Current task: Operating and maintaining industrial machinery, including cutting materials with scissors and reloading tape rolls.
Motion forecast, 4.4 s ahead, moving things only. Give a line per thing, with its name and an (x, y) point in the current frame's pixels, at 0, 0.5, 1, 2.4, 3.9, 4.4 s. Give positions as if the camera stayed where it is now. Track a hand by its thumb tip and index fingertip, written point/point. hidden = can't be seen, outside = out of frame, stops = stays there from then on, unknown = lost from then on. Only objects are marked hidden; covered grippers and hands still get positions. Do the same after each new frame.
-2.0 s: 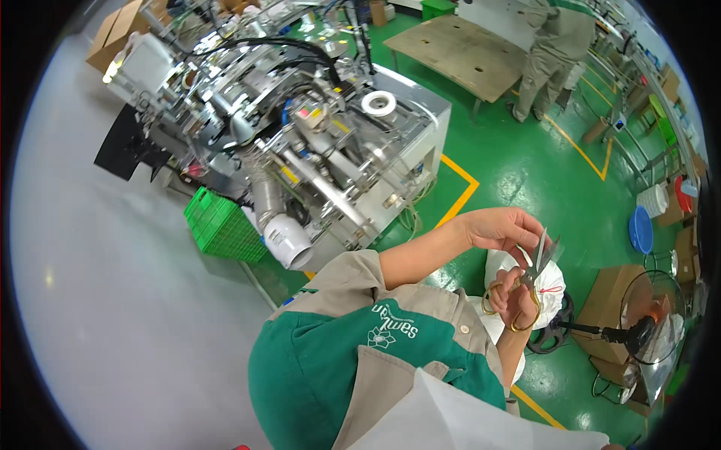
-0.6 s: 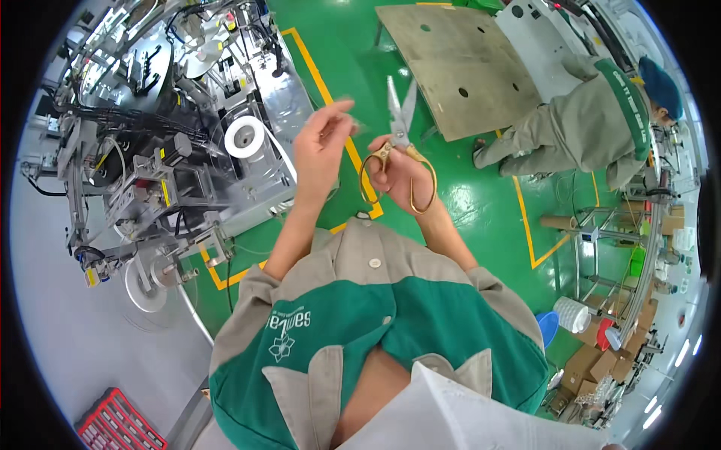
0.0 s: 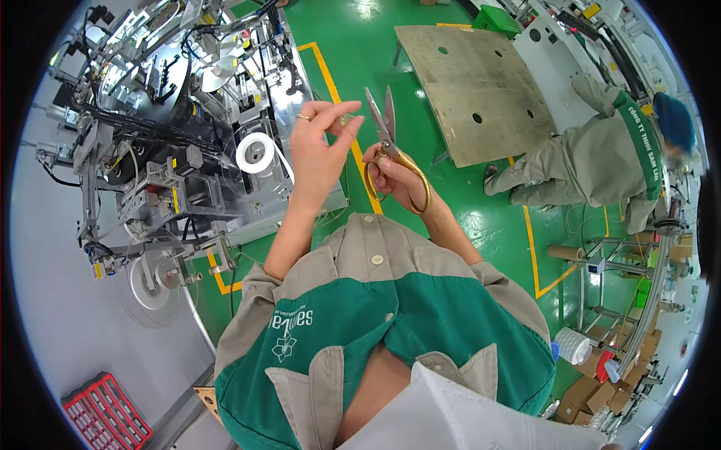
gold-handled scissors: (390, 147) (415, 151) (449, 172) (468, 188) (464, 207) (450, 204)
left hand: (360, 125)/(358, 106) (413, 134)/(415, 118) (454, 147)/(457, 144) (431, 121)/(417, 116) (449, 197)/(456, 197) (372, 182)/(378, 178)
right hand: (382, 160)/(371, 160) (405, 157)/(394, 156) (439, 171)/(424, 174) (484, 192)/(452, 206) (455, 210)/(474, 200) (438, 209)/(448, 189)

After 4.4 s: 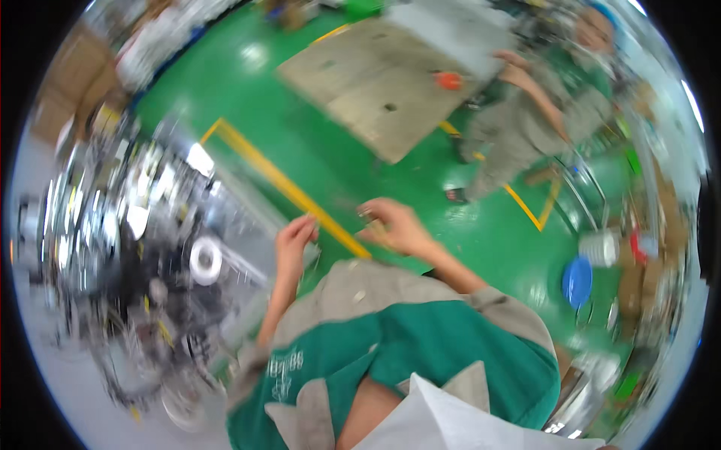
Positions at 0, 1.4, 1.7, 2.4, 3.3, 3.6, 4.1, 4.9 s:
gold-handled scissors: (373, 224) hidden (418, 32) hidden (151, 84) (256, 16) outside (516, 64)
left hand: (298, 242)/(303, 235) (298, 78)/(302, 78) (284, 110)/(285, 115) (183, 50)/(185, 47) (208, 68)/(211, 73) (256, 12)/(255, 15) (286, 22)/(285, 25) (380, 44)/(384, 48)
right hand: (365, 236)/(363, 212) (464, 55)/(465, 60) (413, 33)/(417, 36) (300, 49)/(306, 50) (147, 85)/(148, 89) (245, 23)/(254, 19) (387, 4)/(396, 1) (516, 69)/(520, 68)

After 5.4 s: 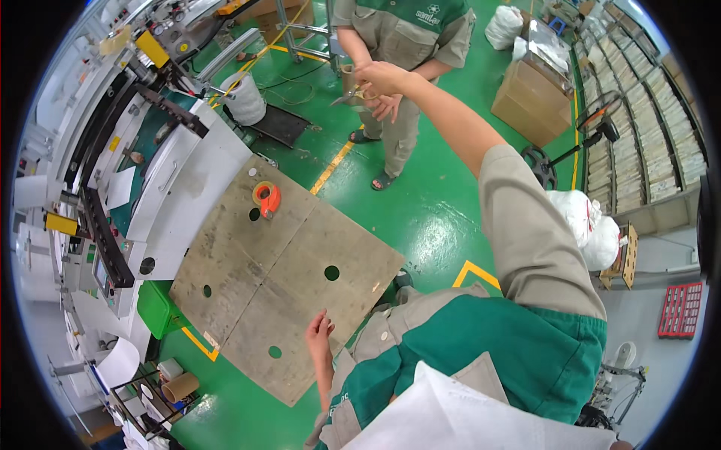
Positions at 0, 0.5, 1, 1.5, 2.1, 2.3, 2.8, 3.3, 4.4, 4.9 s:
gold-handled scissors: (354, 94) (367, 82) hidden hidden hidden hidden hidden hidden hidden hidden
white tape roll: (548, 386) (548, 386) (548, 386) (548, 386) (543, 382) (550, 396) (616, 370) (654, 344) (609, 345) (616, 348)
left hand: (325, 319)/(324, 311) (359, 238)/(359, 239) (569, 251)/(569, 259) (577, 340)/(574, 342) (546, 366)/(541, 378) (551, 377)/(550, 390) (618, 377)/(613, 383) (660, 353)/(657, 369) (615, 336)/(615, 339) (624, 338)/(627, 338)
right hand: (369, 91)/(360, 84) (349, 87)/(346, 82) (570, 264)/(572, 254) (542, 371)/(541, 369) (534, 378)/(529, 377) (548, 393)/(541, 393) (626, 359)/(626, 369) (660, 331)/(662, 341) (605, 355)/(602, 358) (608, 358)/(606, 360)

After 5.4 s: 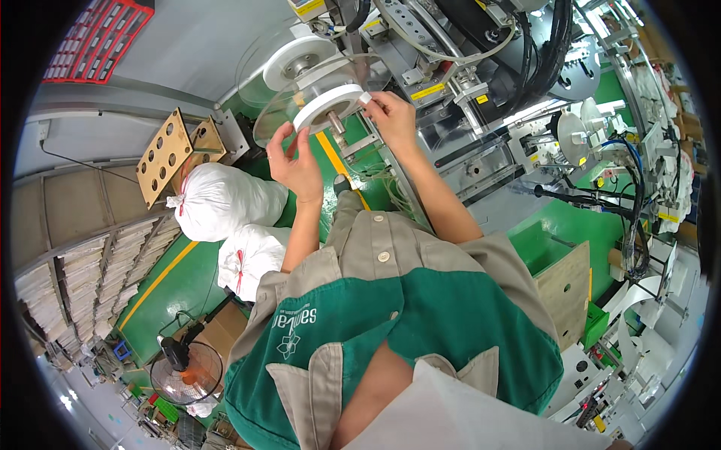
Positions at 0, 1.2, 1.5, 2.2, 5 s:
white tape roll: (329, 109) (328, 106) (336, 102) (344, 114) (336, 118)
left hand: (304, 130)/(292, 125) (304, 130)/(297, 121) (303, 137)/(299, 127) (278, 159)/(280, 153) (259, 161)/(260, 155)
right hand: (361, 101)/(365, 102) (420, 63)/(421, 65) (423, 62)/(425, 67) (440, 64)/(441, 70) (445, 62)/(444, 72)

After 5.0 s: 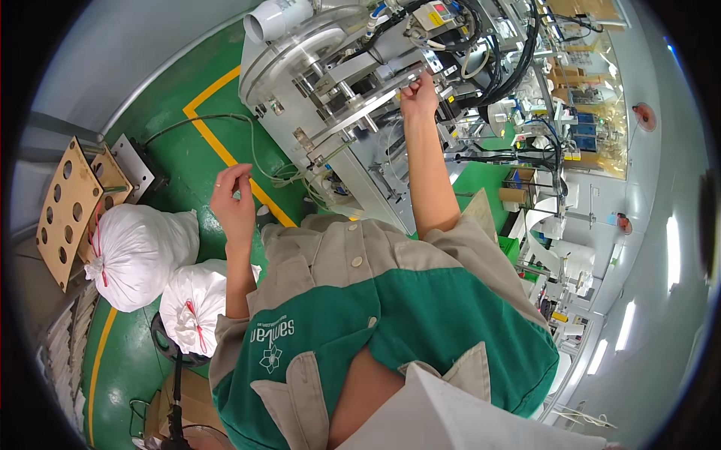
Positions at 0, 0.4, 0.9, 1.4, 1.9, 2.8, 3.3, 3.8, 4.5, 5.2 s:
left hand: (243, 174)/(247, 167) (255, 179)/(258, 170) (426, 111)/(417, 92) (416, 86)/(405, 71) (449, 102)/(421, 78) (446, 87)/(413, 71) (434, 83)/(405, 74) (443, 80)/(418, 69) (432, 77)/(411, 68) (369, 138)/(353, 130)
right hand: (423, 69)/(422, 77) (413, 68)/(415, 75) (422, 107)/(412, 107) (417, 153)/(412, 150) (413, 152)/(408, 150) (409, 162)/(405, 161) (413, 165)/(409, 164) (414, 164)/(411, 163) (411, 166)/(407, 165) (419, 160)/(415, 159)

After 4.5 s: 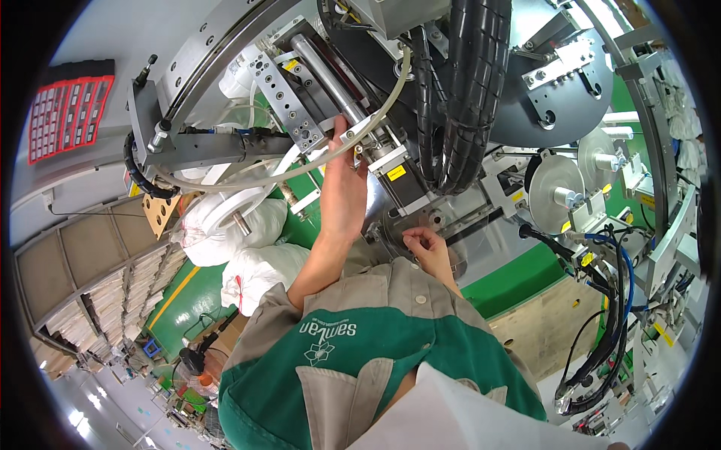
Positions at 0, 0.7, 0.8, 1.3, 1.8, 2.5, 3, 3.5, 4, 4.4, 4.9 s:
left hand: (332, 146)/(344, 120) (247, 238)/(284, 207) (221, 246)/(267, 211) (203, 235)/(250, 203) (205, 235)/(248, 206) (205, 240)/(252, 213) (210, 234)/(251, 215) (270, 177)/(271, 150) (235, 107)/(249, 89) (233, 95)/(263, 71) (272, 67)/(260, 53)
right hand: (406, 239)/(404, 236) (404, 239)/(402, 236) (379, 244)/(376, 239) (318, 186)/(317, 172) (329, 177)/(326, 164) (295, 211)/(282, 204) (305, 203)/(298, 195) (351, 221)/(342, 213) (361, 234)/(353, 227) (366, 233)/(359, 226) (369, 234)/(362, 226)

